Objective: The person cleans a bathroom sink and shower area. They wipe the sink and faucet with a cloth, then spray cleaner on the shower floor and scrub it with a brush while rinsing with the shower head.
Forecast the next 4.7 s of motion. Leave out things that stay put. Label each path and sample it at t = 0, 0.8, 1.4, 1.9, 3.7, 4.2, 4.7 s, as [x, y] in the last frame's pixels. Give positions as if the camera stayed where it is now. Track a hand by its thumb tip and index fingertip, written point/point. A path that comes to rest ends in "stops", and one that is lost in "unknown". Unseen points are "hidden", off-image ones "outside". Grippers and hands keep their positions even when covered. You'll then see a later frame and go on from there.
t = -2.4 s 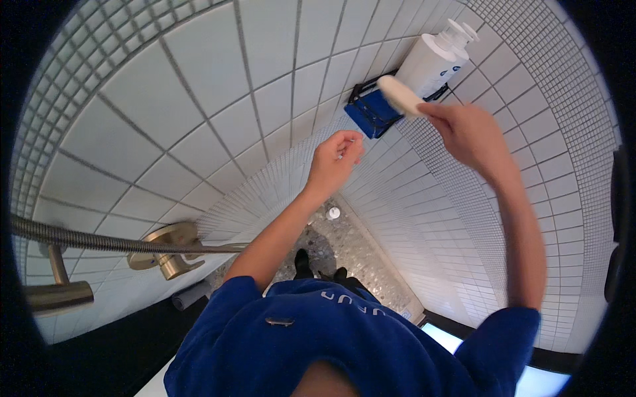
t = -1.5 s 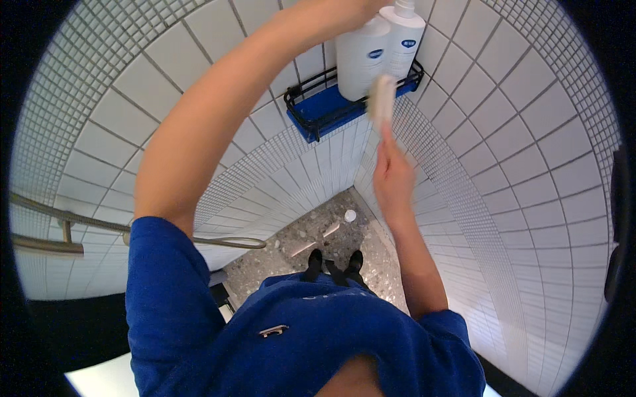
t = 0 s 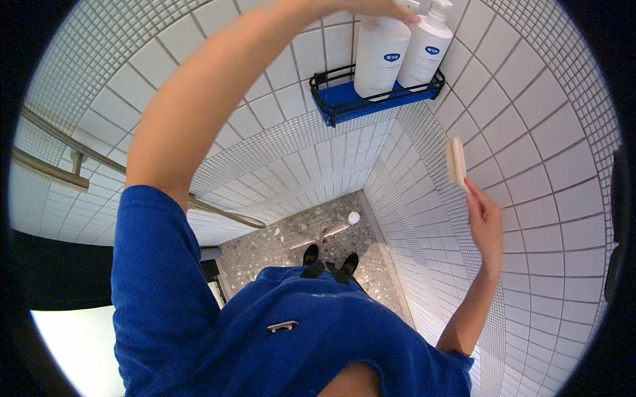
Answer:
cream scrub brush: [457, 165] [434, 100] [428, 84] [434, 99] hidden [286, 212] [232, 232]
gold handheld shower head: hidden hidden hidden hidden hidden [274, 175] [213, 204]
white pump bottle: [381, 55] [359, 58] stops
white pump bottle: [425, 52] [429, 35] [422, 37] [420, 46] [410, 50] stops
brass shower faucet lever: hidden hidden hidden hidden [143, 227] [165, 211] [160, 211]
left hand: [408, 11]/outside outside outside outside [160, 229]/[161, 216] [185, 199]/[197, 198] [195, 230]/[194, 223]
right hand: [470, 193]/[467, 178] [428, 132]/[434, 115] [438, 92]/[431, 84] [422, 131]/[431, 112] unknown

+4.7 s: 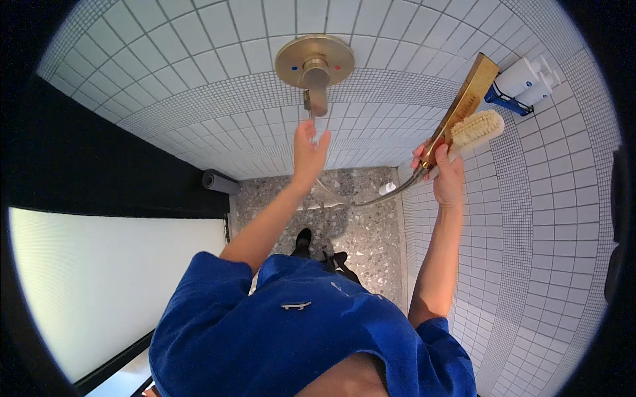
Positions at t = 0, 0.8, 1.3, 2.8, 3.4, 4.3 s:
cream scrub brush: [472, 134] [520, 155] [510, 122] [526, 145] [534, 151] [533, 174]
gold handheld shower head: [462, 107] [493, 98] [480, 70] [531, 119] [538, 120] [536, 145]
white pump bottle: [517, 78] [517, 78] [517, 78] [517, 78] [512, 59] [516, 74]
left hand: [328, 131]/[320, 125] [470, 126]/[470, 137] [467, 102]/[461, 117] [506, 133]/[502, 126] [518, 81]/[510, 63] [515, 93]/[502, 68]
right hand: [449, 143]/[427, 150] [500, 161]/[493, 163] [495, 134]/[495, 133] [516, 141]/[504, 137] [526, 146]/[515, 146] [525, 169]/[516, 169]

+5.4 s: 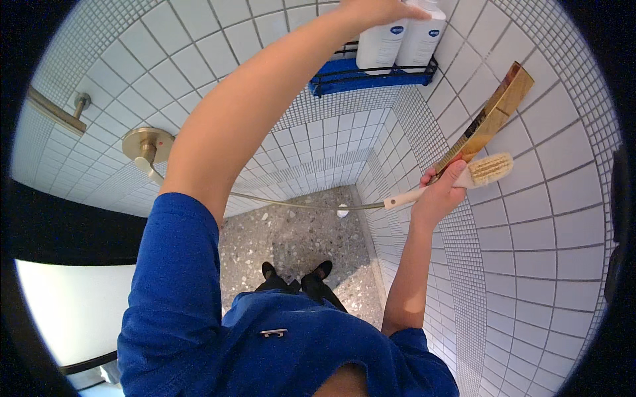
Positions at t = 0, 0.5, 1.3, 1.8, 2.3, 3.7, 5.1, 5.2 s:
cream scrub brush: [481, 173] [475, 180] [400, 177] [350, 256] [351, 258] [377, 232] [383, 263] [381, 263]
gold handheld shower head: [489, 117] [475, 126] [371, 137] [354, 237] [354, 241] [393, 209] [392, 235] [387, 232]
white pump bottle: [421, 38] [418, 22] [395, 50] stops
white pump bottle: [342, 210] [342, 210] [342, 210] [342, 210] [342, 210] [343, 195] [329, 183] [331, 182]
left hand: [413, 2]/outside outside [346, 26]/[337, 2] [320, 216]/[319, 216] [337, 202]/[339, 200] [355, 160]/[351, 154] [344, 185]/[347, 180] [346, 185]/[349, 180]
right hand: [455, 157]/[437, 159] [446, 173]/[435, 170] [381, 185]/[370, 189] [343, 252]/[336, 254] [343, 255]/[337, 257] [345, 229]/[354, 225] [368, 262]/[358, 269] [364, 262]/[355, 269]

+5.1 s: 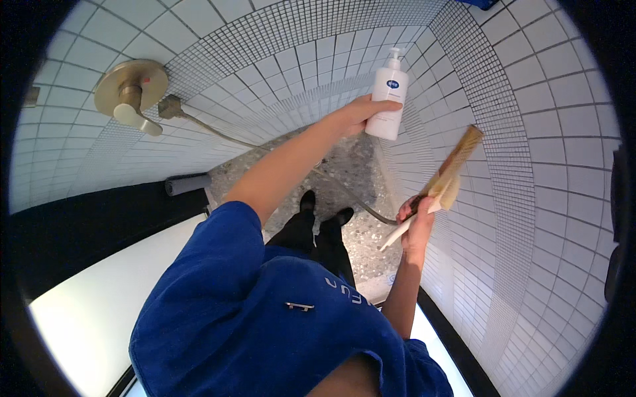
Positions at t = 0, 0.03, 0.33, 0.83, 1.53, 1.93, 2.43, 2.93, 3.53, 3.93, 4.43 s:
cream scrub brush: [443, 196] [441, 195] [422, 199] [441, 204] [469, 191] [412, 175] [338, 200] [288, 252] [302, 242] [293, 244] [360, 185]
gold handheld shower head: [452, 165] [448, 161] [416, 165] [452, 175] [469, 160] [391, 159] [316, 192] [275, 244] [287, 232] [270, 232] [294, 183]
white pump bottle: [387, 102] [389, 101] [390, 93] [399, 91] [366, 132] [289, 241] [249, 325] [241, 319] [232, 317] stops
left hand: [402, 105]/[397, 101] [404, 105]/[398, 101] [395, 74]/[404, 89] [407, 83]/[408, 87] [377, 149]/[363, 107] [309, 239]/[279, 220] [250, 319]/[249, 323] [243, 311]/[243, 319] [273, 300]/[275, 299] [281, 249]/[289, 244] [291, 203]/[292, 204]
right hand: [429, 195]/[414, 202] [424, 195]/[411, 203] [402, 199]/[392, 200] [425, 201]/[410, 203] [454, 189]/[441, 193] [399, 171]/[395, 179] [326, 201]/[334, 208] [286, 254]/[296, 257] [299, 247]/[306, 247] [289, 254]/[289, 249] [356, 188]/[356, 193]

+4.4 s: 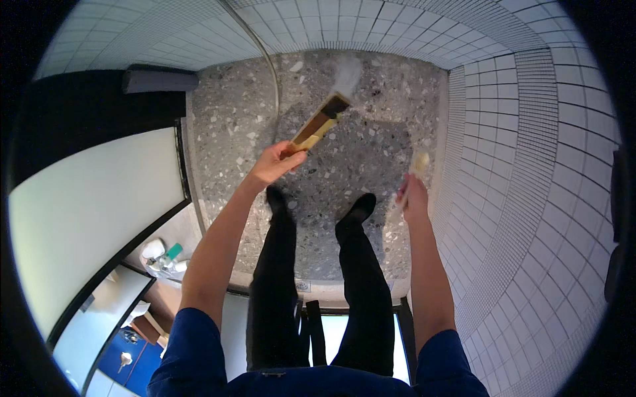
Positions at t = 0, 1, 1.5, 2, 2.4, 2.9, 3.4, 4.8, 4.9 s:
cream scrub brush: [417, 169] [371, 84] [370, 91] [447, 90] [451, 88] [450, 81] [452, 81] [449, 116] [440, 114]
gold handheld shower head: [320, 122] [324, 77] [393, 62] [405, 54] [421, 64] [422, 60] [408, 55] [419, 106] [409, 102]
left hand: [303, 155]/[302, 156] [317, 105]/[312, 102] [369, 84]/[364, 79] [379, 79]/[375, 74] [395, 84]/[390, 78] [400, 85]/[399, 78] [391, 81]/[387, 75] [412, 106]/[408, 120] [401, 99]/[395, 112]
right hand: [411, 172]/[405, 178] [376, 107]/[372, 93] [382, 103]/[377, 93] [446, 103]/[448, 98] [451, 98]/[451, 95] [450, 90]/[451, 88] [451, 89]/[451, 90] [429, 116]/[424, 114] [418, 120]/[415, 120]

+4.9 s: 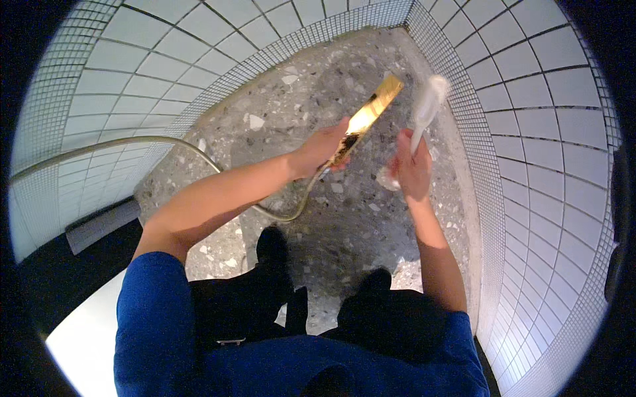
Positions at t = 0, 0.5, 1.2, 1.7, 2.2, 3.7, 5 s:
cream scrub brush: [427, 106] [406, 145] [417, 57] [463, 260] [456, 316] [403, 318] [219, 211]
gold handheld shower head: [367, 115] [310, 75] [325, 73] [383, 145] [375, 137] [397, 206] [198, 179]
left hand: [348, 118]/[352, 144] [314, 123]/[302, 129] [318, 139]/[307, 135] [348, 181]/[343, 173] [342, 171]/[337, 165] [355, 230]/[354, 223] [213, 216]/[235, 213]
right hand: [396, 136]/[394, 138] [400, 175]/[406, 169] [423, 75]/[420, 72] [451, 281]/[452, 275] [440, 333]/[439, 329] [387, 333]/[396, 327] [215, 230]/[220, 227]

